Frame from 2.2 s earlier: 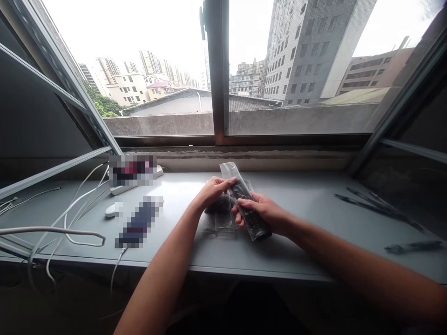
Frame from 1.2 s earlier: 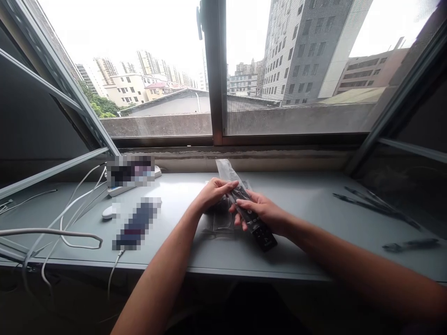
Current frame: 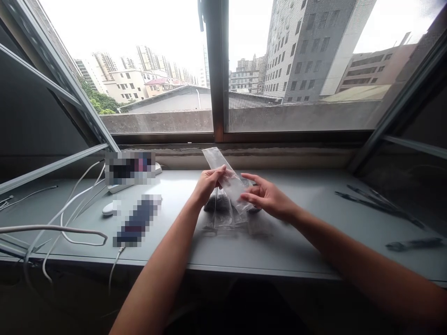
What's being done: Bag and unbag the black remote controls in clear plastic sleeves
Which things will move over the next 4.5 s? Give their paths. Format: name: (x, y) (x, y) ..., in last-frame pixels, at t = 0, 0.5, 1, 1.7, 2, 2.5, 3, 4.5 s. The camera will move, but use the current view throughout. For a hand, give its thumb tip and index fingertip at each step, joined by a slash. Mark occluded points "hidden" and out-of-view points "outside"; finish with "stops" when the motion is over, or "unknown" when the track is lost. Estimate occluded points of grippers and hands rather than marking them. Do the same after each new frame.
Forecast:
black remote control: (274, 197) (274, 197) (274, 197) (274, 197) (274, 197) (263, 192) (265, 192) hidden
clear plastic sleeve: (228, 180) (224, 182) (223, 188) (227, 186) (205, 182) (190, 182) (174, 196) (174, 198)
black remote control: (253, 207) (253, 207) (253, 207) (253, 207) (253, 207) (253, 207) (253, 207) (240, 194)
clear plastic sleeve: (257, 218) (257, 218) (257, 218) (257, 218) (257, 218) (257, 218) (257, 218) (247, 205)
left hand: (226, 167)/(232, 174) (217, 162)/(222, 168) (213, 161)/(219, 165) (220, 168)/(219, 165) (203, 175)/(199, 164) (197, 180)/(192, 174) (193, 185)/(193, 182) (227, 171)/(228, 170)
right hand: (243, 193)/(241, 177) (240, 206)/(231, 189) (236, 216)/(227, 211) (237, 214)/(229, 212) (241, 209)/(231, 199) (252, 190)/(249, 186) (255, 190)/(254, 190) (247, 191)/(243, 183)

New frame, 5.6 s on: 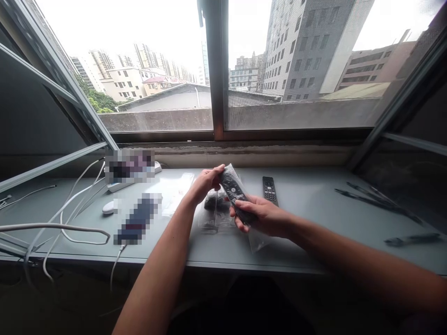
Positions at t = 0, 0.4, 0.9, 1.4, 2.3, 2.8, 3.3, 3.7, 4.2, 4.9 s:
black remote control: (238, 196) (241, 200) (244, 206) (246, 208) (261, 198) (255, 210) (251, 221) (253, 219) stops
clear plastic sleeve: (244, 207) (244, 207) (244, 205) (242, 200) (201, 168) (224, 189) (215, 189) (201, 180) (183, 184) (183, 187)
right hand: (237, 201)/(234, 214) (236, 202)/(235, 211) (235, 201)/(233, 210) (236, 200)/(234, 211) (246, 185)/(245, 192) (240, 198)/(226, 194) (236, 216)/(220, 215) (236, 213)/(228, 222) stops

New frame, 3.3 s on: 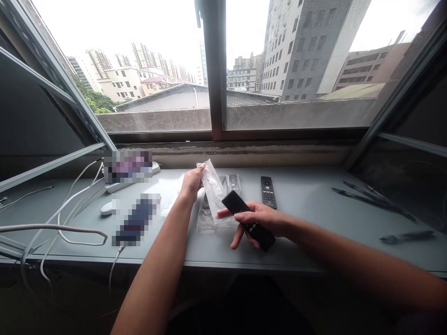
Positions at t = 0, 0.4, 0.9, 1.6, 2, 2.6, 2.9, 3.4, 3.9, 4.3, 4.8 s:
black remote control: (249, 221) (251, 218) (250, 217) (249, 217) (252, 210) (246, 190) (248, 189) (247, 181) (249, 185) (249, 190) (247, 189)
clear plastic sleeve: (213, 189) (200, 180) (182, 184) (182, 188) (175, 195) stops
left hand: (210, 164)/(207, 171) (199, 174)/(194, 168) (184, 176)/(179, 178) (195, 181)/(182, 173) (232, 178)/(234, 187) (209, 159)/(217, 172) (211, 161)/(218, 174) stops
right hand: (234, 216)/(218, 215) (235, 213)/(227, 222) (234, 211)/(228, 220) (233, 210)/(227, 219) (238, 192)/(230, 201) (246, 183)/(237, 185) (248, 182)/(239, 183) (241, 192)/(240, 184) (244, 186)/(241, 182) (249, 183)/(239, 184) (250, 179)/(240, 183)

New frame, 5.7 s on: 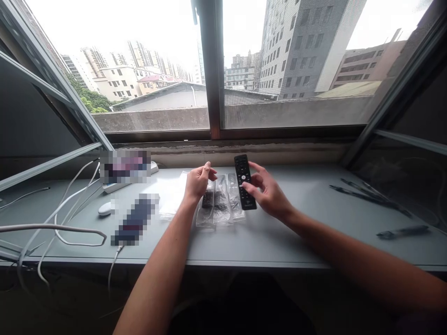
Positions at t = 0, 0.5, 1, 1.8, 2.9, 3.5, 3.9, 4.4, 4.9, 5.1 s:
black remote control: (245, 182) (250, 192) (249, 190) (245, 185) stops
black remote control: (234, 193) (234, 193) (234, 193) (230, 192) (229, 194) (231, 199) (234, 200) (236, 203) (234, 203) (238, 200)
clear plastic sleeve: (235, 199) (235, 199) (235, 199) (232, 199) (234, 199) (235, 204) (234, 201) (233, 197) (211, 180) (194, 171)
left hand: (210, 162)/(216, 174) (211, 166)/(214, 178) (214, 169)/(216, 181) (217, 170)/(219, 178) (218, 166)/(218, 179) (221, 169)/(219, 183) (222, 171)/(218, 186) (224, 173)/(216, 187) (190, 159)/(191, 164) (170, 164)/(173, 165)
right hand: (246, 184)/(246, 165) (249, 188)/(245, 186) (247, 184)/(245, 183) (237, 195)/(235, 198) (231, 198)/(231, 202) (229, 203)/(229, 207) (230, 201)/(230, 206) (229, 201)/(229, 210) (229, 201)/(233, 207) (233, 198)/(233, 202)

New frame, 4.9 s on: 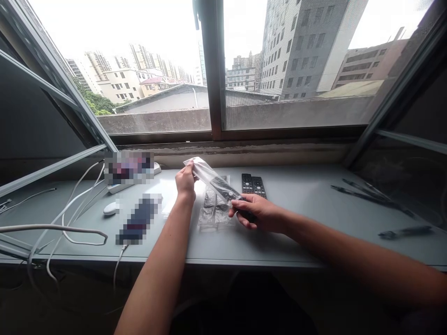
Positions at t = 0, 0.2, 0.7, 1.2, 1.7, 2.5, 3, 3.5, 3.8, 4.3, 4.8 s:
black remote control: (237, 202) (240, 198) (255, 193) (244, 217) (246, 211) (243, 208) (247, 202) (242, 193) (242, 194) (235, 189) (242, 199)
clear plastic sleeve: (213, 181) (197, 171) (211, 181) (217, 190) (216, 185) (184, 182) (183, 185) (175, 194) stops
left hand: (192, 159)/(194, 165) (173, 164)/(176, 166) (191, 159)/(191, 160) (209, 160)/(212, 165) (209, 166)/(208, 166) (185, 177)/(178, 173) (192, 183)/(184, 179) (207, 174)/(208, 166) (210, 175)/(212, 168) stops
right hand: (232, 201)/(235, 206) (235, 197)/(236, 201) (242, 187)/(235, 180) (232, 218)/(217, 216) (234, 213)/(220, 211) (233, 205)/(220, 201) (243, 184)/(226, 195) (240, 186)/(234, 187) (243, 183)/(238, 190) (237, 194)/(233, 188) (237, 202)/(239, 195)

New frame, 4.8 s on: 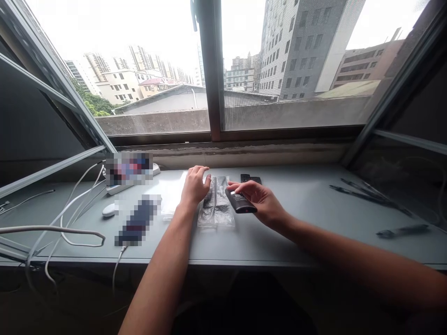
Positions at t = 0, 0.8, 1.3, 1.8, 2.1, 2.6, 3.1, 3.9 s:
black remote control: (240, 200) (236, 184) (234, 192) (237, 185) stops
black remote in clear sleeve: (223, 202) (223, 202) (223, 202) (222, 201) (224, 198) (224, 195) (226, 196) (235, 209)
left hand: (209, 175)/(211, 170) (210, 175)/(212, 171) (218, 182)/(219, 179) (219, 183)/(221, 182) (218, 181)/(219, 179) (218, 174)/(216, 170) (214, 170)/(214, 168) (222, 174)/(221, 170)
right hand: (236, 203)/(238, 195) (230, 210)/(229, 180) (232, 213)/(231, 192) (229, 219)/(228, 217) (231, 206)/(230, 210) (239, 205)/(236, 207) (240, 192)/(231, 180) (227, 206)/(227, 212)

